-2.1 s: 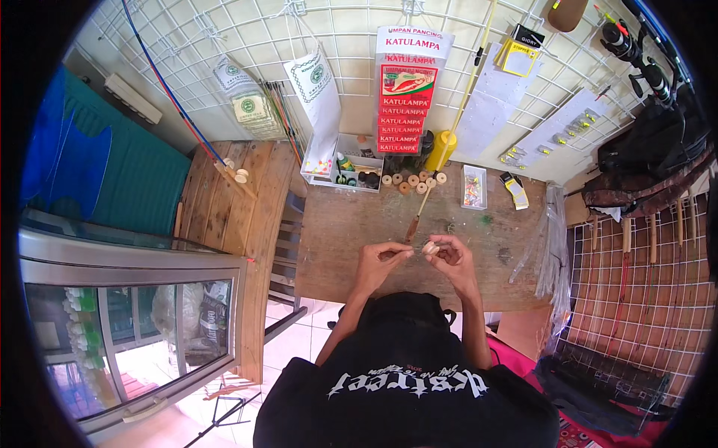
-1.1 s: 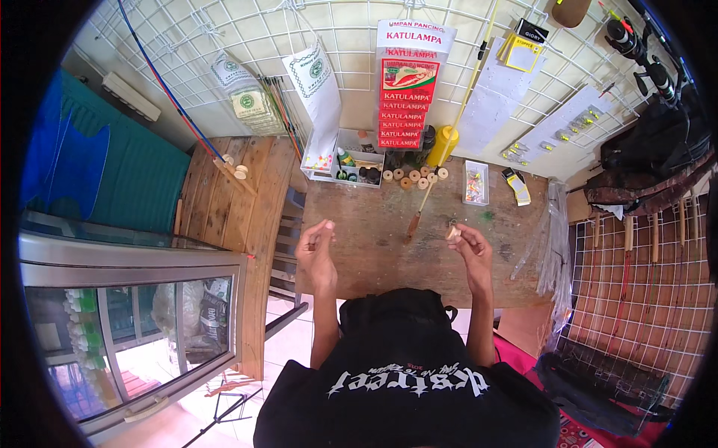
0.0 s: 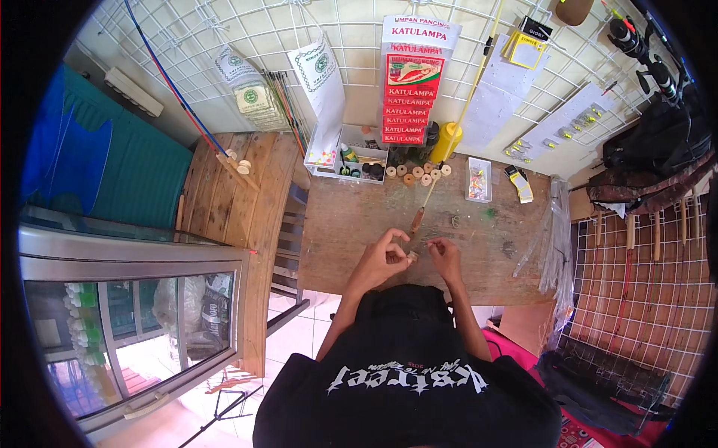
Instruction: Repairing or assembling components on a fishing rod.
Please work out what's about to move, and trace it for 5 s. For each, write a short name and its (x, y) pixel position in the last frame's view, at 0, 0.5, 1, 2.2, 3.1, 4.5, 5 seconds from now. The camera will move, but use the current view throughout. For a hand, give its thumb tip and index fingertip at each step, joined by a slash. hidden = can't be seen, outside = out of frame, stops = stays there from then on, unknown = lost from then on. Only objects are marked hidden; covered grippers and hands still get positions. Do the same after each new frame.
small wooden line spool: (411, 256) (417, 260) hidden (391, 241) (292, 230) (343, 261) (343, 261)
left hand: (409, 261)/(406, 239) (420, 280)/(412, 260) (415, 262)/(418, 249) (393, 248)/(390, 231) (299, 229)/(287, 227) (356, 269)/(349, 249) (393, 251)/(390, 236)
right hand: (429, 246)/(428, 243) (430, 260)/(427, 253) (522, 251)/(521, 240) (433, 245)/(431, 243) (542, 241)/(540, 243) (478, 280)/(479, 278) (452, 254)/(452, 249)

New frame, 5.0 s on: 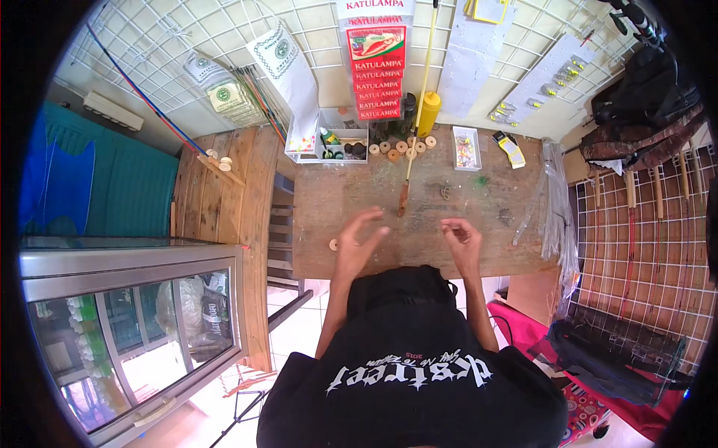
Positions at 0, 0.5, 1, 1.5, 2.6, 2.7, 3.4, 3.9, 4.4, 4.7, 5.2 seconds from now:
left hand: (383, 229)/(377, 214) (408, 233)/(409, 233) (405, 239)/(403, 242) (398, 225)/(399, 229) (407, 245)/(402, 241) (406, 246)/(401, 243) (410, 202)/(411, 194) (409, 182)/(410, 180) (407, 148)/(404, 139) stops
right hand: (446, 227)/(445, 221) (418, 220)/(416, 213) (447, 194)/(450, 178) (435, 212)/(430, 213) (423, 209)/(420, 205) (424, 208)/(420, 205) (418, 202)/(418, 200) (421, 199)/(422, 192) (434, 202)/(431, 194) stops

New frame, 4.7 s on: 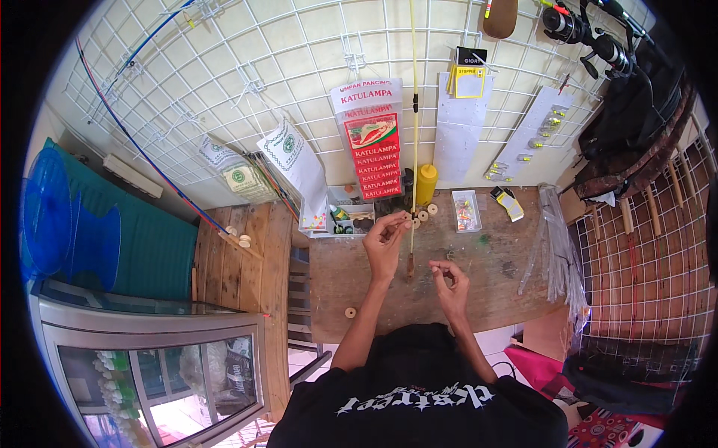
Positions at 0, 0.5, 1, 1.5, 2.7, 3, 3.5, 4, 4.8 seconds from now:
pale yellow fishing rod with wooden handle: (416, 123) (416, 123) (416, 123) (416, 123) (429, 103) (433, 111) (425, 110) stops
left hand: (408, 224)/(402, 214) (409, 223)/(402, 212) (411, 216)/(410, 206) (402, 202)/(403, 198) (421, 127)/(420, 120) (424, 141)/(421, 129) (415, 144)/(412, 134) (410, 146)/(408, 134) (406, 131)/(406, 124)
right hand: (435, 269)/(432, 263) (436, 268)/(433, 263) (435, 271)/(432, 268) (432, 268)/(429, 264) (421, 190)/(422, 181) (422, 197)/(423, 188) (416, 202)/(417, 193) stops

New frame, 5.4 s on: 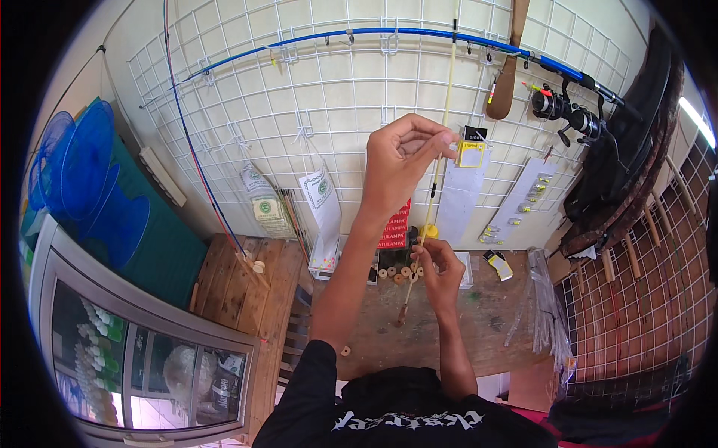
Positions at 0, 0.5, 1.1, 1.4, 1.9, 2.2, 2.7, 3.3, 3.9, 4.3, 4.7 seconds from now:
pale yellow fishing rod with wooden handle: (438, 166) (420, 178) (340, 219) (325, 217) (422, 197) (383, 270) (416, 257) (445, 283) (468, 294) (476, 304) (478, 296)
left hand: (448, 138)/(446, 135) (417, 157)/(414, 149) (348, 237)/(346, 228) (331, 235)/(329, 228) (408, 193)/(402, 176) (488, 204)/(483, 193) (502, 258)/(495, 253) (477, 300)/(472, 294) (472, 315)/(472, 309) (467, 324)/(470, 316) (471, 318)/(471, 307)
right hand: (421, 249)/(421, 243) (442, 259)/(442, 249) (457, 287)/(453, 279) (454, 290)/(452, 282) (428, 276)/(428, 266) (385, 280)/(383, 271) (366, 276)/(373, 272) (433, 310)/(433, 301) (477, 314)/(477, 310) (468, 320)/(467, 321) (485, 307)/(483, 309)

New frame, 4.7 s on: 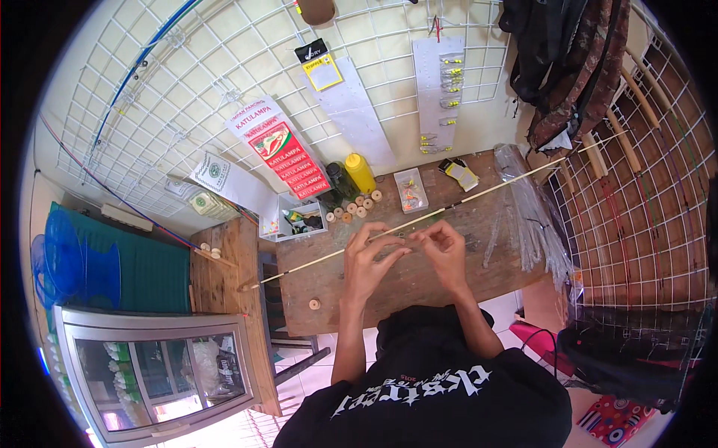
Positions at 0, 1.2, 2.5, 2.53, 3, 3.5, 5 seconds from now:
pale yellow fishing rod with wooden handle: (408, 224) (415, 222) (420, 227) (420, 227) (420, 229) (422, 225) (430, 224)
right hand: (419, 236)/(419, 239) (444, 226)/(445, 220) (448, 221)/(455, 214) (448, 221)/(455, 215) (457, 220)/(459, 216) (513, 194)/(513, 191) (547, 174)/(549, 169)

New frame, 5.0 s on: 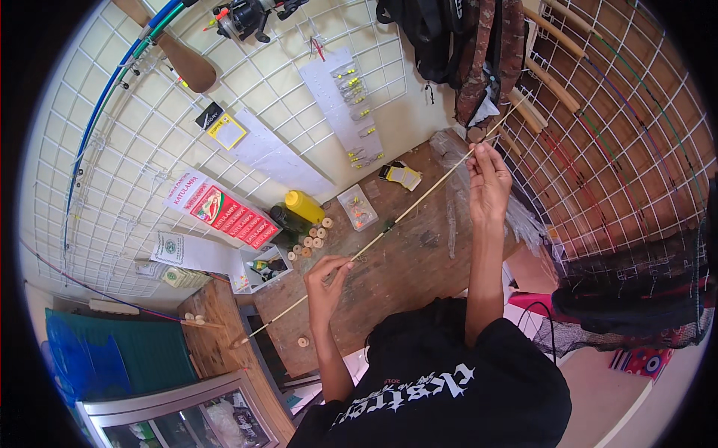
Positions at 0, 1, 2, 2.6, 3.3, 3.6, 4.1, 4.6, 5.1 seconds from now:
pale yellow fishing rod with wooden handle: (377, 239) (382, 240) (391, 241) (391, 245) (389, 244) (385, 239) (390, 240) stops
left hand: (348, 265)/(349, 260) (353, 267)/(352, 258) (360, 269)/(359, 261) stops
right hand: (480, 150)/(481, 143) (514, 132)/(510, 127) (539, 109)/(538, 107) (546, 111)/(541, 105) (559, 122)/(560, 119) (575, 140)/(574, 137) (541, 134)/(542, 130) (540, 127)/(539, 126) (539, 126)/(537, 125)

